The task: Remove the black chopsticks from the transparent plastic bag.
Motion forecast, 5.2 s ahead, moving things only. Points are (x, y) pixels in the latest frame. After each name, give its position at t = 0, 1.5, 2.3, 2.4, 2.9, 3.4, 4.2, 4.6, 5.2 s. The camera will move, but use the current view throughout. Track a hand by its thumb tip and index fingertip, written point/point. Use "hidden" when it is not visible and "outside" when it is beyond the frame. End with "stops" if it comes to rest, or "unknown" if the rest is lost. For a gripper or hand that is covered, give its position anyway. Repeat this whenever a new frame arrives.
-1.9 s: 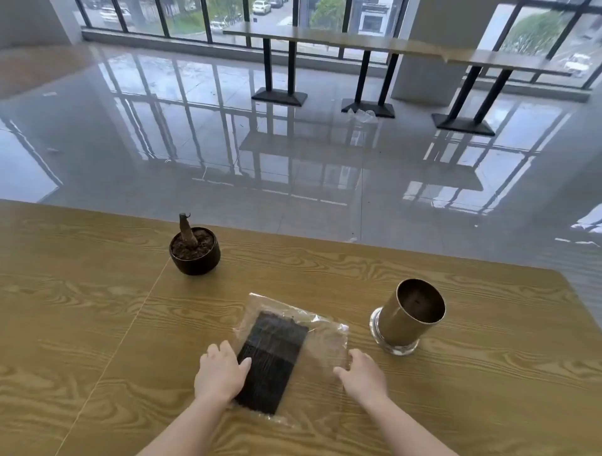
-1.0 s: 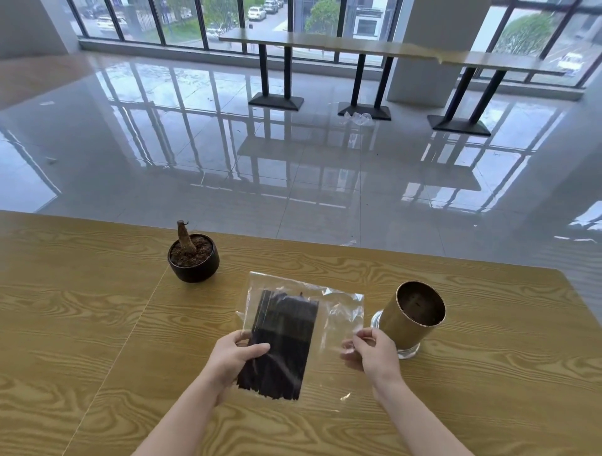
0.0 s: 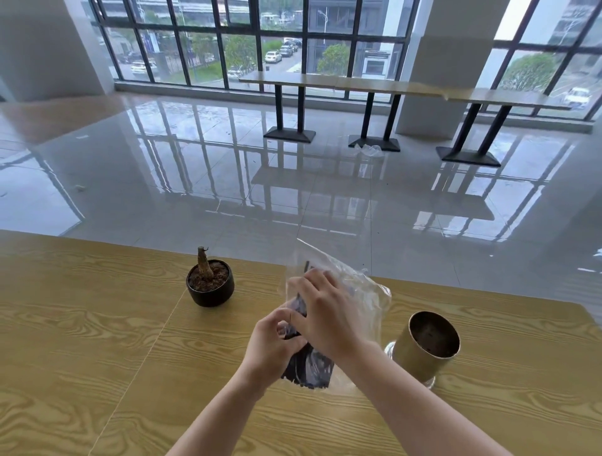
transparent plastic bag: (337, 315) (330, 327) (325, 327) (325, 327) (309, 321) (312, 322) (331, 303) (349, 323) (352, 302)
bundle of black chopsticks: (309, 355) (312, 336) (301, 336) (301, 336) (291, 331) (291, 327) (328, 340) (340, 340) (356, 340)
left hand: (308, 339)/(307, 308) (301, 340)/(298, 302) (300, 344)/(294, 312) (301, 343)/(295, 311) (289, 340)/(284, 308) (286, 338)/(281, 306) (273, 301)/(252, 290) (344, 278)/(341, 306) (329, 295)/(325, 299)
right hand: (280, 307)/(292, 285) (327, 282)/(330, 287) (352, 322)/(363, 296) (349, 318)/(364, 301) (354, 307)/(358, 307) (348, 304)/(349, 306) (362, 247)/(360, 245) (346, 270)/(346, 269) (386, 265)/(382, 262)

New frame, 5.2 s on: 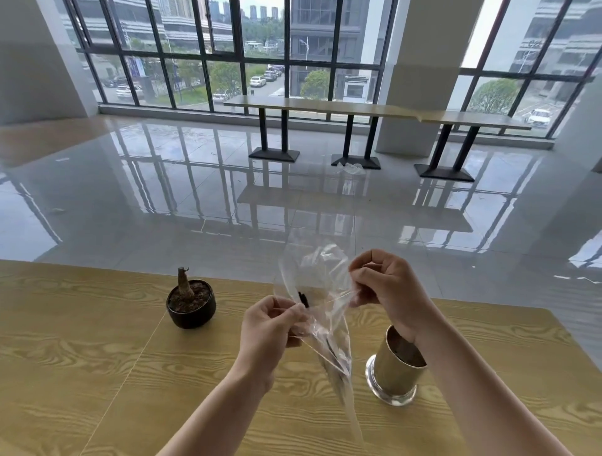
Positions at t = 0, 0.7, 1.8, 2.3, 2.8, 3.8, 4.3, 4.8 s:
transparent plastic bag: (325, 315) (340, 308) (306, 305) (306, 287) (312, 268) (375, 256) (417, 267) (518, 315)
bundle of black chopsticks: (329, 353) (351, 335) (328, 345) (323, 324) (332, 319) (379, 324) (423, 333) (545, 404)
left hand: (303, 310)/(300, 314) (303, 332)/(294, 330) (251, 264)/(245, 271) (225, 313)/(200, 308) (297, 310)/(313, 309) (362, 283)/(354, 281) (401, 290)/(395, 293) (493, 345)/(484, 338)
right hand: (356, 279)/(351, 276) (381, 238)/(378, 237) (361, 299)/(356, 298) (353, 246)/(348, 256) (348, 232)/(342, 235) (510, 284)/(496, 266) (497, 339)/(481, 335) outside

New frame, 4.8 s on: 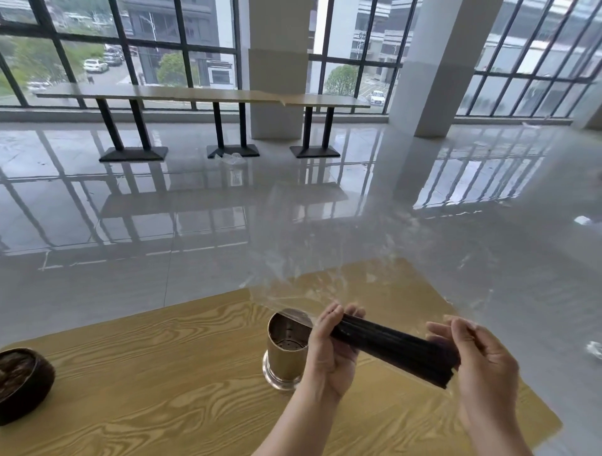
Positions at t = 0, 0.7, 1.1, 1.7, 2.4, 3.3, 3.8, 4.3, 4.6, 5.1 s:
transparent plastic bag: (362, 277) (369, 280) (355, 273) (335, 268) (318, 263) (311, 264) (301, 255) (299, 256) (299, 253) (285, 249)
bundle of black chopsticks: (390, 347) (408, 339) (396, 331) (350, 319) (336, 317) (325, 313) (315, 309) (313, 309) (315, 310) (296, 327)
left hand: (349, 311)/(342, 306) (368, 320)/(374, 322) (360, 315)/(368, 317) (344, 310)/(357, 313) (332, 306)/(344, 310) (321, 306)/(338, 309) (310, 308)/(332, 309) (310, 317)/(330, 320) (304, 337)/(325, 342) (288, 360)/(286, 355)
right hand: (457, 323)/(445, 322) (463, 296)/(448, 300) (438, 282)/(429, 287) (398, 254)/(395, 263) (391, 280)/(392, 264) (382, 286)/(373, 282) (376, 268)/(368, 265) (365, 281)/(357, 274) (376, 260)/(362, 265) (366, 234)/(354, 246)

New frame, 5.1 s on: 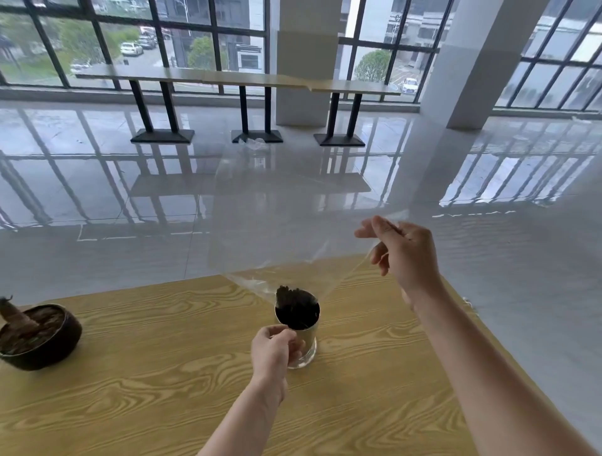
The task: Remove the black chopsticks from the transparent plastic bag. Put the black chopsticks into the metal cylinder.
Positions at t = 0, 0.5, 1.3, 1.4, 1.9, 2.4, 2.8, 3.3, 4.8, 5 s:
transparent plastic bag: (292, 226) (294, 225) (283, 164) (278, 157) (191, 251) (117, 360) (100, 418) (91, 432) (114, 395) (114, 395)
left hand: (291, 337)/(290, 332) (286, 322)/(274, 306) (269, 273)/(237, 262) (256, 270)/(242, 257) (141, 330)/(141, 327) outside outside outside (319, 323)/(282, 287) (317, 327)/(286, 288)
right hand: (375, 216)/(362, 228) (387, 204)/(373, 213) (394, 151)/(373, 159) (384, 153)/(364, 160) (294, 226)/(284, 233) (209, 325)/(205, 331) (195, 390)/(196, 387) (178, 427)/(191, 426) (293, 296)/(318, 269) (289, 289)/(304, 264)

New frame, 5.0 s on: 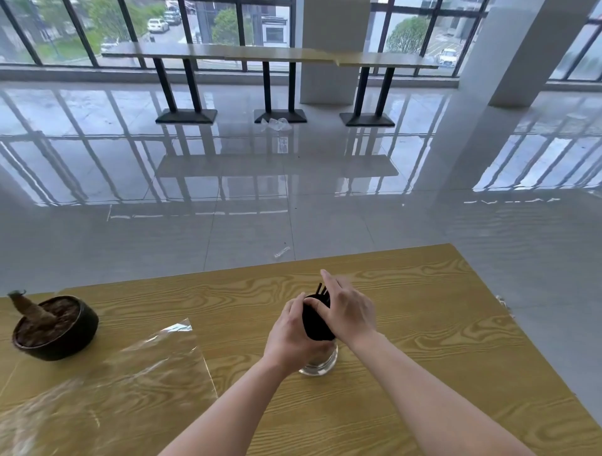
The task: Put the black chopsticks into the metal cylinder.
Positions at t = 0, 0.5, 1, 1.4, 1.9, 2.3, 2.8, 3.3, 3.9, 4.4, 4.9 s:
single black chopstick: hidden hidden hidden hidden hidden hidden (363, 244) (305, 281) hidden hidden hidden
left hand: (338, 341)/(304, 293) (336, 345)/(313, 294) (334, 346)/(310, 291) (320, 313)/(312, 292) (321, 310)/(312, 294) (317, 304)/(313, 294) (303, 297)/(288, 282) (311, 275)/(316, 283) (305, 311)/(293, 301) (303, 303)/(296, 291) (302, 302)/(300, 293)
right hand: (308, 296)/(325, 267) (302, 290)/(310, 291) (327, 269)/(327, 265) (327, 300)/(330, 299) (324, 293)/(330, 277) (320, 290)/(317, 287) (387, 243)/(387, 243) (334, 303)/(334, 291) (332, 310)/(336, 302) (330, 286)/(331, 279) (324, 285)/(316, 273)

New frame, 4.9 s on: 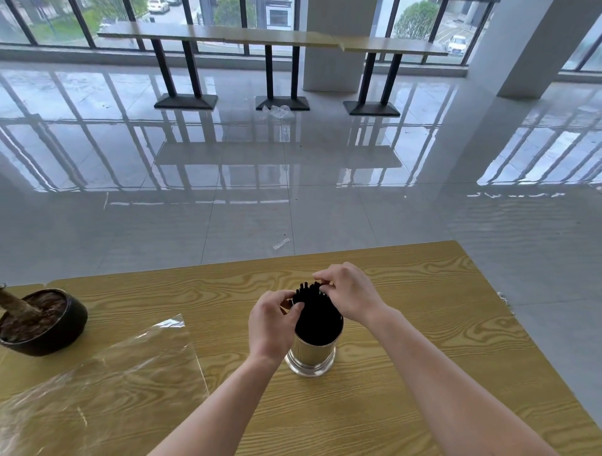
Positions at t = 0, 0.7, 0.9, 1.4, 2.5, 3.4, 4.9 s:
small bunch of black chopsticks: hidden (322, 287) (325, 277) (347, 245) (313, 272) hidden hidden
left hand: (300, 302)/(297, 292) (300, 300)/(298, 292) (301, 300)/(296, 290) (289, 303)/(281, 285) (324, 277)/(323, 287) (295, 308)/(285, 289) (298, 301)/(302, 297)
right hand: (323, 285)/(315, 270) (321, 277)/(319, 276) (330, 260)/(327, 254) (386, 220)/(389, 214) (299, 268)/(304, 239) (323, 304)/(327, 275) (300, 285)/(294, 288)

